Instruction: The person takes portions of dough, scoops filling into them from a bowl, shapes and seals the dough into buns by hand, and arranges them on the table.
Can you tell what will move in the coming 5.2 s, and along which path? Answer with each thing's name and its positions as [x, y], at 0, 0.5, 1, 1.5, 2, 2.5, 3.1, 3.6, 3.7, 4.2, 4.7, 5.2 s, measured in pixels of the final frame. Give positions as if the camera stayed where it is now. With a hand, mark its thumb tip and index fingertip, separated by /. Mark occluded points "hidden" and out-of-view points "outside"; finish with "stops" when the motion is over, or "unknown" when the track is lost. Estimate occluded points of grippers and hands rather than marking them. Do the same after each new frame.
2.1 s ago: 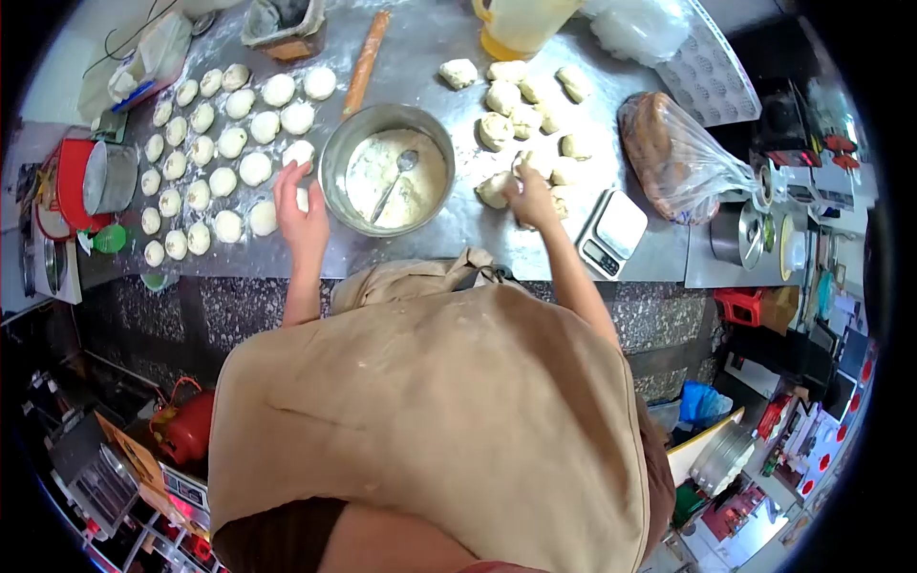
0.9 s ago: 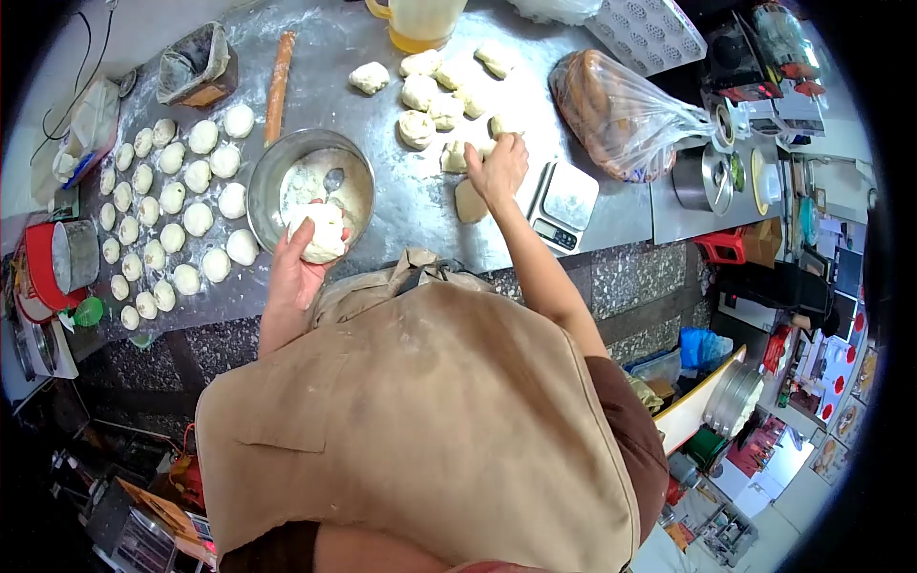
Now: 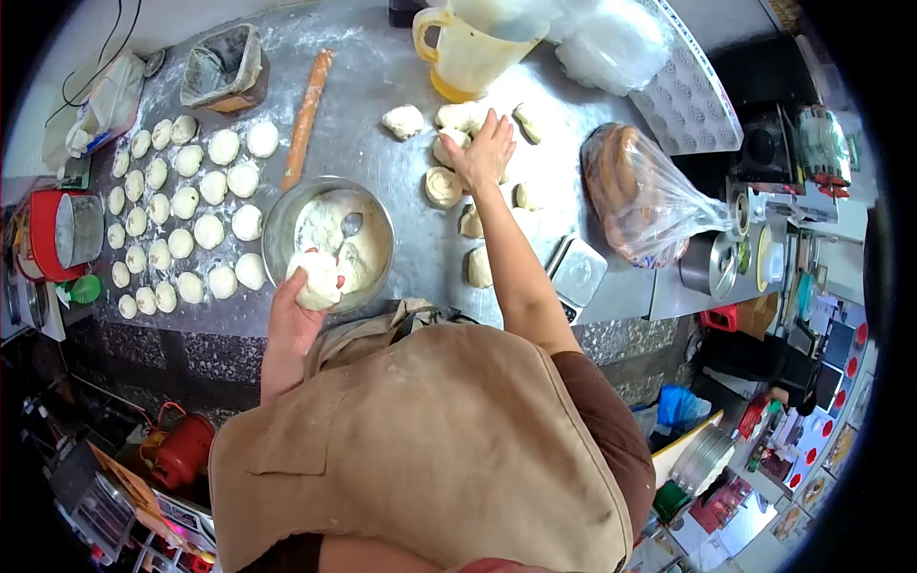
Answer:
dough portion / filled bun: [315, 278] [316, 280] [295, 301] [296, 299] [316, 288] [305, 308] [332, 318] [319, 312] [318, 310] [308, 316] [314, 299] [333, 284]
lumpy dough piece: [403, 122] [403, 122] [395, 118] [328, 137] stops
oblong dough piece: [529, 122] [529, 122] [529, 122] [529, 122] [534, 112] [365, 125] stops
spiral dough piece: [441, 186] [441, 186] [441, 186] [441, 186] [441, 186] [441, 186] [441, 186] [441, 186] [441, 186] [428, 181] [346, 162] [346, 162]
left hand: [299, 271]/[315, 253] [297, 271]/[311, 252] [280, 296]/[290, 274] [276, 295]/[287, 273] [301, 282]/[314, 264] [285, 300]/[303, 281] [314, 310]/[333, 287] [298, 307]/[315, 282] [294, 306]/[311, 280] [287, 310]/[301, 288] [293, 294]/[310, 272] [311, 277]/[328, 258]
right hand: [446, 137]/[493, 114] [448, 137]/[484, 118] [383, 127]/[411, 105] [464, 96]/[479, 85] [522, 107]/[543, 109] [515, 169]/[527, 161] [504, 252]/[531, 244] [482, 245]/[495, 229] [454, 244]/[462, 231] [418, 196]/[425, 172] [420, 197]/[426, 179] [492, 222]/[541, 198]

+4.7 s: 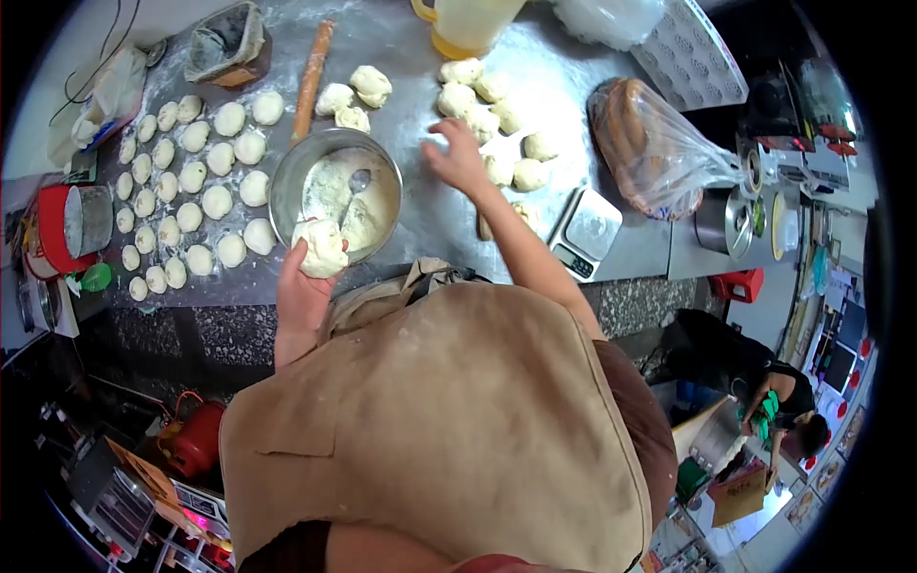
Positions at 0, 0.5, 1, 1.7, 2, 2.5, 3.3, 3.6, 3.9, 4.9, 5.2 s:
dough portion / filled bun: [321, 248] [339, 231] [328, 240] [332, 234] [318, 216] [301, 237] [301, 226] [312, 207] [322, 206] [293, 263] [294, 252]
left hand: [298, 241]/[316, 221] [316, 223]/[334, 207] [310, 235]/[323, 216] [316, 228]/[328, 206] [303, 219]/[305, 184] [283, 269]/[277, 204] [232, 221]/[262, 175] [285, 225]/[295, 206] [291, 216]/[313, 212] [259, 258]/[277, 243] [262, 246]/[280, 232]
right hand: [426, 148]/[431, 130] [501, 170]/[549, 144] [462, 122]/[469, 94] [407, 164]/[415, 135] [347, 209]/[344, 182] [341, 178]/[298, 195] [347, 171]/[323, 185] [363, 171]/[340, 175] [367, 167]/[346, 187] [382, 97]/[361, 74] [376, 119]/[343, 98]

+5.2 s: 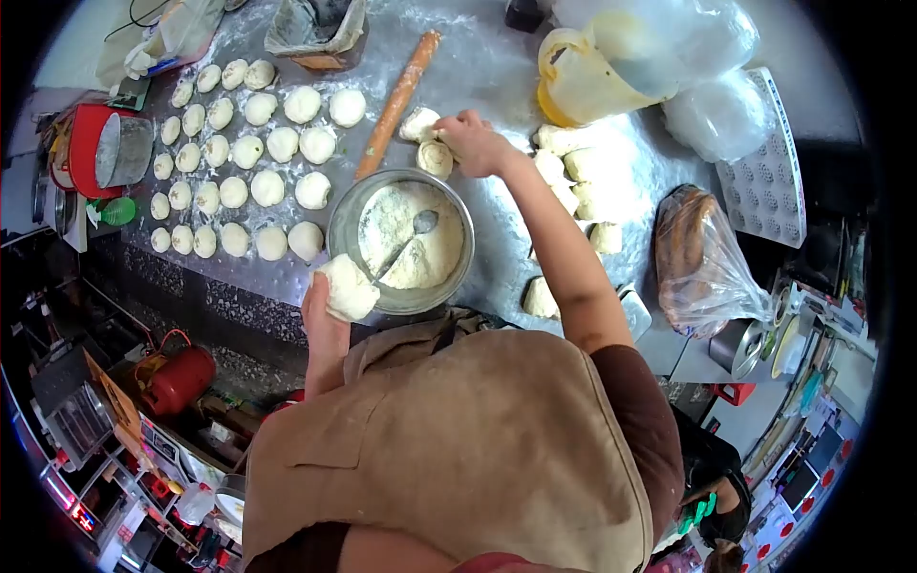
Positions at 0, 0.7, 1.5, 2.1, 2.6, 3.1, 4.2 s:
dough portion / filled bun: [347, 288] [375, 291] [352, 299] [339, 292] [344, 285] [349, 320] [360, 305]
oblong dough piece: [450, 132] [505, 237] stops
spiral dough piece: [436, 158] [514, 266] [518, 255] stops
left hand: [315, 274]/[336, 260] [341, 271]/[365, 252] [314, 292]/[330, 279] [336, 300]/[332, 275] [308, 276]/[319, 238] [405, 381]/[317, 320] [311, 275]/[339, 272]
right hand: [461, 165]/[434, 129] [526, 259]/[504, 251] [369, 290]/[387, 272] [342, 310]/[347, 266] [374, 294]/[381, 266] [435, 292]/[357, 267] [387, 282]/[383, 273]

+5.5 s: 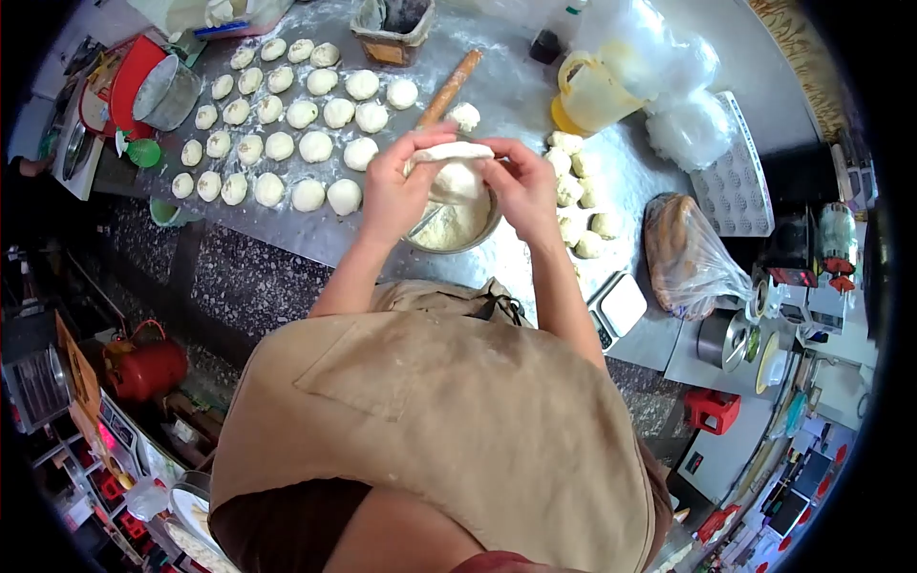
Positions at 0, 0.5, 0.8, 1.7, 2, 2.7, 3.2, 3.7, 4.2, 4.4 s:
dough portion / filled bun: [453, 166] [451, 158] [448, 148] [396, 163] [386, 175] [369, 188] [351, 203] [376, 205] [385, 198] [385, 194]
metal spoon: [427, 218] [427, 218] [427, 218] [427, 218] [427, 218] [427, 218] [427, 218] [444, 193] [452, 177] [451, 165]
left hand: [442, 158]/[448, 134] [455, 165]/[446, 146] [454, 152]/[449, 132] [389, 154]/[380, 129] [385, 178]/[380, 162] [363, 185]/[358, 173] [335, 200]/[340, 188] [361, 202]/[364, 189] [376, 193]/[376, 180] [374, 189]/[375, 177]
right hand: [479, 163]/[475, 146] [463, 153]/[465, 135] [469, 139]/[477, 123] [420, 167]/[426, 159] [402, 185]/[406, 178] [451, 223]/[426, 221] [458, 211]/[448, 203] [434, 226]/[425, 222] [459, 184]/[466, 188] [457, 176]/[459, 174]

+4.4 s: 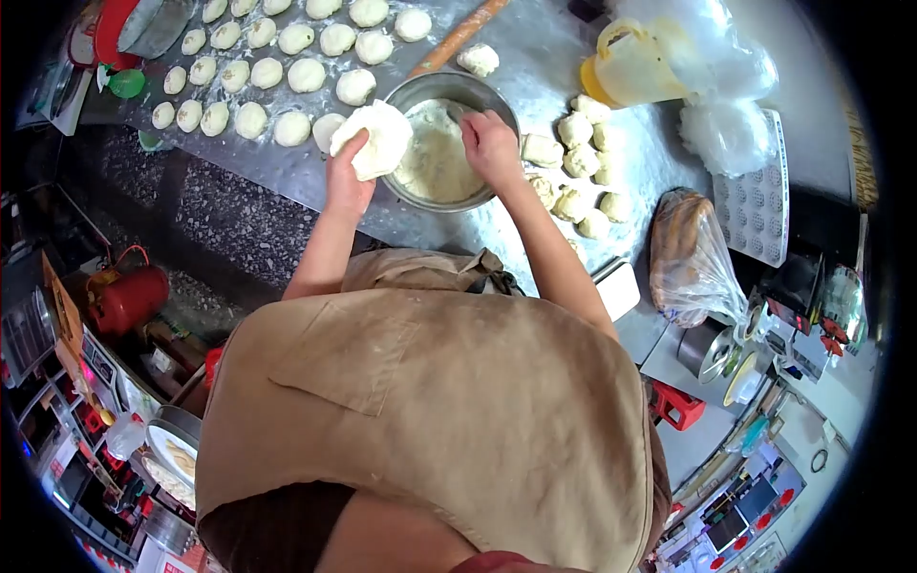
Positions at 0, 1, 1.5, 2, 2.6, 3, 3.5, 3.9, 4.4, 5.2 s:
dough portion / filled bun: [374, 139] [376, 138] [377, 138] [439, 147] [434, 143] [418, 172] [424, 246] [427, 299] [415, 373] [481, 291]
metal spoon: [456, 117] [438, 148] [453, 180] [481, 161] [461, 162] [450, 163] [437, 164] stops
right hand: [462, 128]/[465, 125] [436, 170]/[433, 163] [475, 166]/[473, 168] [499, 180]/[498, 163] [515, 177]/[515, 153] [465, 187]/[465, 173] [449, 274]/[456, 268] [441, 325]/[454, 322] [422, 394]/[440, 389] [474, 323]/[487, 319]

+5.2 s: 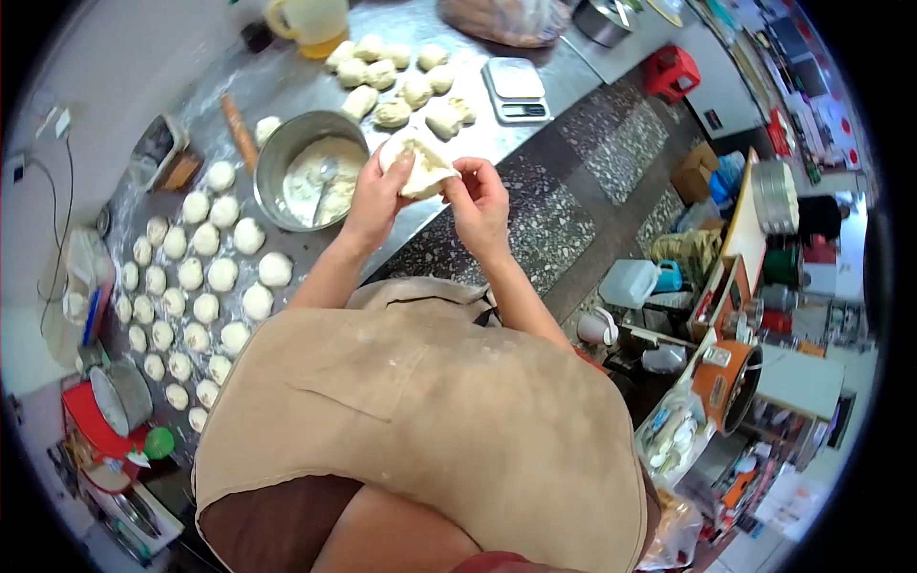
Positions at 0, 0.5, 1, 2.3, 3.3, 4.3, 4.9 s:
dough portion / filled bun: [418, 163] [330, 162] [372, 146] [414, 107] hidden [333, 153] [229, 215]
left hand: [407, 152]/[415, 137] [326, 166]/[336, 141] [371, 137]/[388, 129] [396, 98]/[403, 82] [390, 108]/[414, 120] [317, 130]/[339, 126] [212, 227]/[235, 202]
right hand: [448, 180]/[449, 168] [353, 162]/[346, 148] [389, 142]/[387, 122] [425, 114]/[431, 108] [406, 147]/[409, 126] [347, 152]/[340, 149] [247, 223]/[225, 208]

